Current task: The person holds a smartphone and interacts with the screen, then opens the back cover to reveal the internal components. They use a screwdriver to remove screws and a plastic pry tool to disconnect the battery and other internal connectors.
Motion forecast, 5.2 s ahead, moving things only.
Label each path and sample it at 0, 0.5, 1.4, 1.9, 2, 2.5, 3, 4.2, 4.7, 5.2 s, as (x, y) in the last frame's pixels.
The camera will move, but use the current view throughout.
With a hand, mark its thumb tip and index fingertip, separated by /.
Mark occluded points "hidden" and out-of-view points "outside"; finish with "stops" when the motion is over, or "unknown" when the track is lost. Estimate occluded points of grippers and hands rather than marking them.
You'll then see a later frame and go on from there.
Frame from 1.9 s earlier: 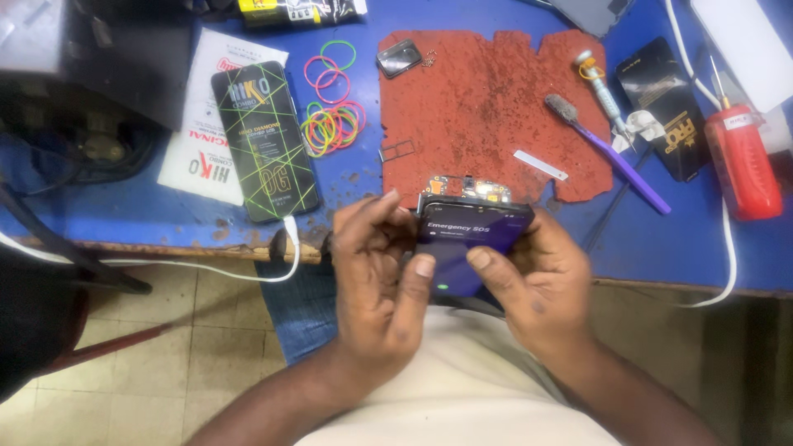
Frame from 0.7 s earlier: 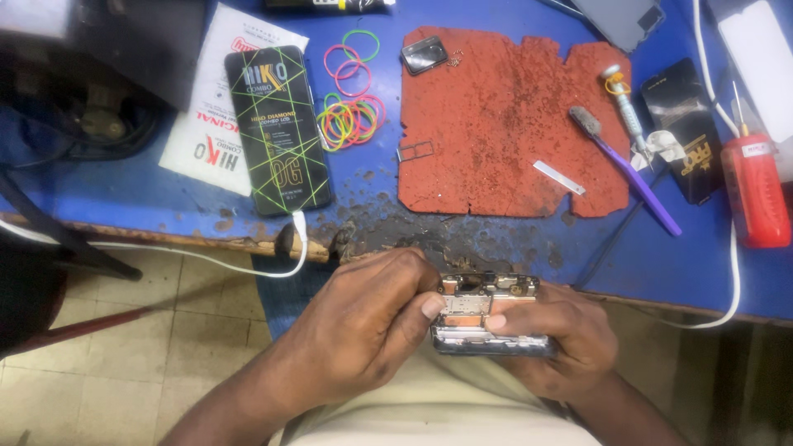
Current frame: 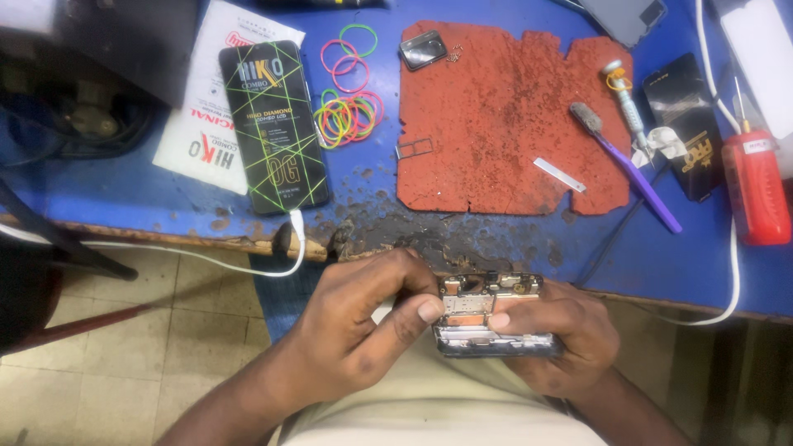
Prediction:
left hand: (433, 305)/(424, 303) (436, 303)/(424, 302) (435, 307)/(426, 307) (433, 308)/(420, 303) (435, 308)/(419, 299) (427, 281)/(415, 283) (438, 300)/(423, 294) (432, 305)/(424, 294) (429, 292)/(422, 290) (432, 291)/(429, 288)
right hand: (486, 337)/(506, 315) (480, 337)/(505, 313) (481, 339)/(503, 318) (482, 339)/(502, 317) (483, 339)/(503, 318) (493, 312)/(499, 295) (485, 331)/(504, 316) (482, 334)/(502, 317) (488, 325)/(500, 309) (488, 328)/(502, 310)

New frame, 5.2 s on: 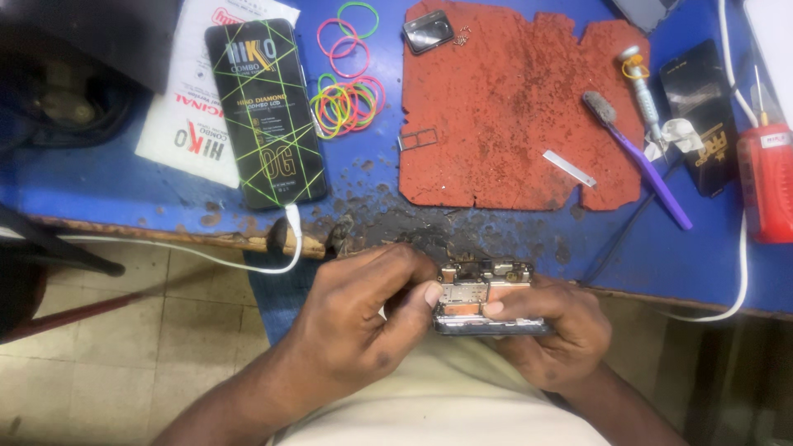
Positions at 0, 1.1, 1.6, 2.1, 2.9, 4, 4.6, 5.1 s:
left hand: (433, 290)/(430, 286) (445, 238)/(435, 254) (440, 240)/(430, 253) (443, 237)/(433, 251) (435, 223)/(423, 243) (426, 221)/(419, 249) (418, 268)/(430, 269) (435, 310)/(432, 300)
right hand: (488, 324)/(503, 306) (481, 278)/(481, 249) (477, 281)/(476, 250) (477, 280)/(478, 248) (485, 265)/(485, 234) (488, 260)/(490, 228) (505, 298)/(517, 280) (491, 335)/(519, 314)

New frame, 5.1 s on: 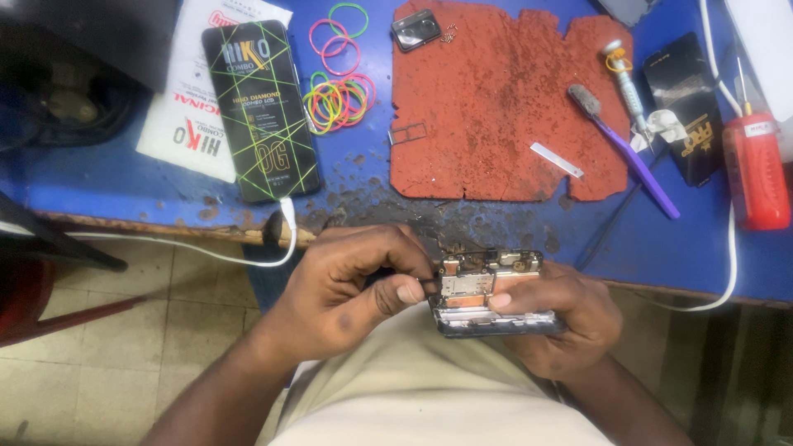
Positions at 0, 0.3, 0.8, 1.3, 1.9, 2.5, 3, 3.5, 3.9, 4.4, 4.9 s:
SIM tray with white SIM card: hidden hidden hidden hidden hidden hidden hidden hidden (441, 178) (447, 167) (455, 154)
left hand: (422, 289)/(421, 283) (427, 289)/(424, 286) (409, 248)/(415, 252) (409, 228)/(415, 236) (422, 233)/(423, 224) (420, 200)/(438, 184) (432, 198)/(443, 179) (433, 193)/(449, 183) (437, 171)/(441, 172) (442, 153)/(435, 145) (468, 168)/(473, 119)
right hand: (482, 320)/(508, 297) (486, 318)/(508, 296) (493, 279)/(502, 252) (491, 262)/(492, 229) (484, 266)/(487, 236) (485, 242)/(490, 217) (490, 239)/(492, 213) (492, 235)/(494, 208) (527, 218)/(534, 185) (536, 205)/(544, 169) (548, 182)/(554, 147)

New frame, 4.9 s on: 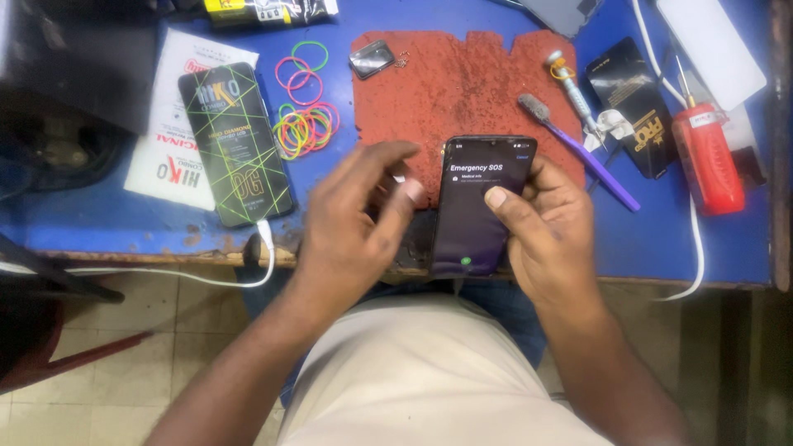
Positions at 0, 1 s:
left hand: (415, 188)/(414, 145) (371, 247)/(367, 203)
right hand: (493, 195)/(496, 163) (498, 116)/(520, 49)

